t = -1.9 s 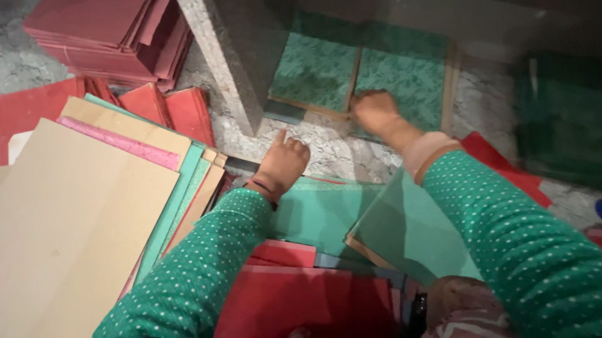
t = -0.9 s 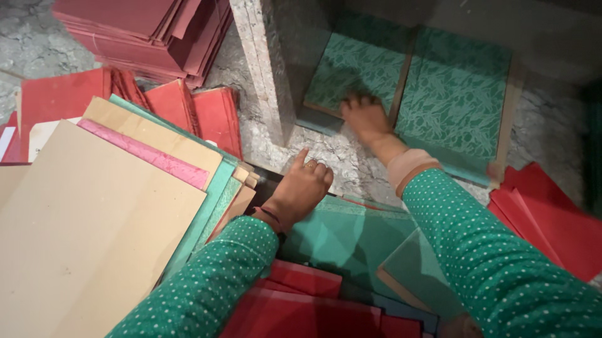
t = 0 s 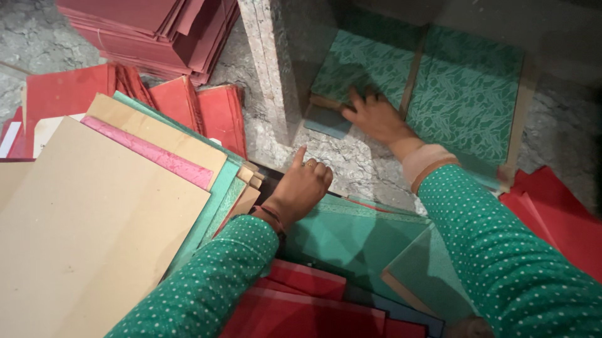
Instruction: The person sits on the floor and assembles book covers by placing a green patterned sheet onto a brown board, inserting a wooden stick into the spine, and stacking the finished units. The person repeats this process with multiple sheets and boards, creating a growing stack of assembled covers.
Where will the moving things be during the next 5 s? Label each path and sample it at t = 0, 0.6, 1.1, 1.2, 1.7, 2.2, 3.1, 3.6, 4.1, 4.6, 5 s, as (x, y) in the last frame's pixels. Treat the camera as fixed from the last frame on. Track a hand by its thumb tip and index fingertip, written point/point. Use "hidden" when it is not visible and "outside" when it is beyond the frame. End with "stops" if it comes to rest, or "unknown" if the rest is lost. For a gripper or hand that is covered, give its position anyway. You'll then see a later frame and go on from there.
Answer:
small stack of green patterned covers: (367, 62) (368, 65) (369, 57) (372, 51) (375, 20) (445, 38) (541, 81) (468, 91) (474, 90) (468, 90) (468, 85)
thick stack of green patterned covers: (466, 101) (466, 101) (466, 101) (466, 101) (466, 101) (466, 101) (466, 101) (466, 101) (520, 136) (516, 135) (513, 130)
left hand: (317, 184)/(325, 170) (318, 186)/(324, 175) (319, 185)/(324, 173) (318, 184)/(326, 170) (331, 177)/(342, 161) (361, 170)/(370, 153) (470, 47)/(493, 60) (412, 120)/(401, 110) (422, 122)/(397, 131) (425, 115)/(404, 129) (421, 104)/(406, 119)
right hand: (357, 115)/(346, 105) (362, 110)/(354, 95) (367, 99)/(365, 85) (371, 93)/(368, 80) (395, 50)/(403, 37) (500, 26)/outside (544, 138)/(543, 110) (463, 141)/(462, 125) (503, 127)/(509, 141) (503, 116)/(490, 128) (504, 107)/(489, 118)

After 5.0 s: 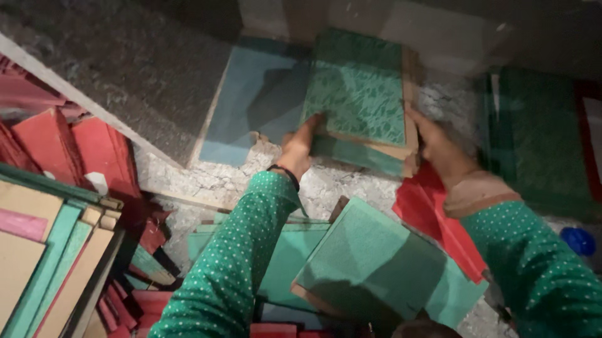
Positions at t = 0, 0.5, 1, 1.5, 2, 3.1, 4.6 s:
small stack of green patterned covers: (359, 89) (358, 91) (312, 88) (253, 86) (253, 77) (252, 80) (211, 154)
thick stack of green patterned covers: (359, 157) (355, 159) (308, 174) (245, 161) (259, 153) (245, 147) (230, 214)
plain green sheet: (386, 268) (386, 268) (386, 268) (386, 268) (386, 268) (386, 268) (380, 293)
left hand: (318, 113)/(312, 129) (316, 116)/(313, 120) (265, 137)/(255, 133) (204, 122)/(208, 123) (255, 140)/(238, 151) (264, 144)/(256, 142) (291, 304)/(264, 257)
right hand: (406, 105)/(397, 116) (400, 108)/(391, 116) (363, 114)/(368, 121) (301, 108)/(307, 114) (307, 105)/(319, 109) (340, 147)/(344, 134) (335, 250)/(353, 238)

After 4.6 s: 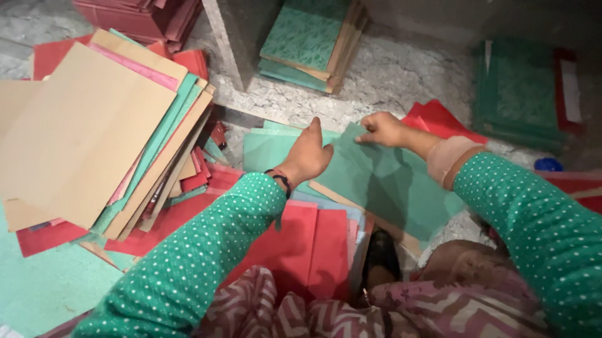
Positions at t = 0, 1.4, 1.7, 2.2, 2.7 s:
plain green sheet: (390, 178) (289, 31) (294, 40) stops
left hand: (329, 146)/(313, 119) (268, 37)/(269, 41) (279, 74)/(276, 81) (244, 86)/(251, 78) (250, 108)/(260, 100)
right hand: (358, 141)/(372, 134) (313, 89)/(307, 71) (313, 90)/(307, 77) (317, 91)/(312, 86) (304, 98)/(303, 96)

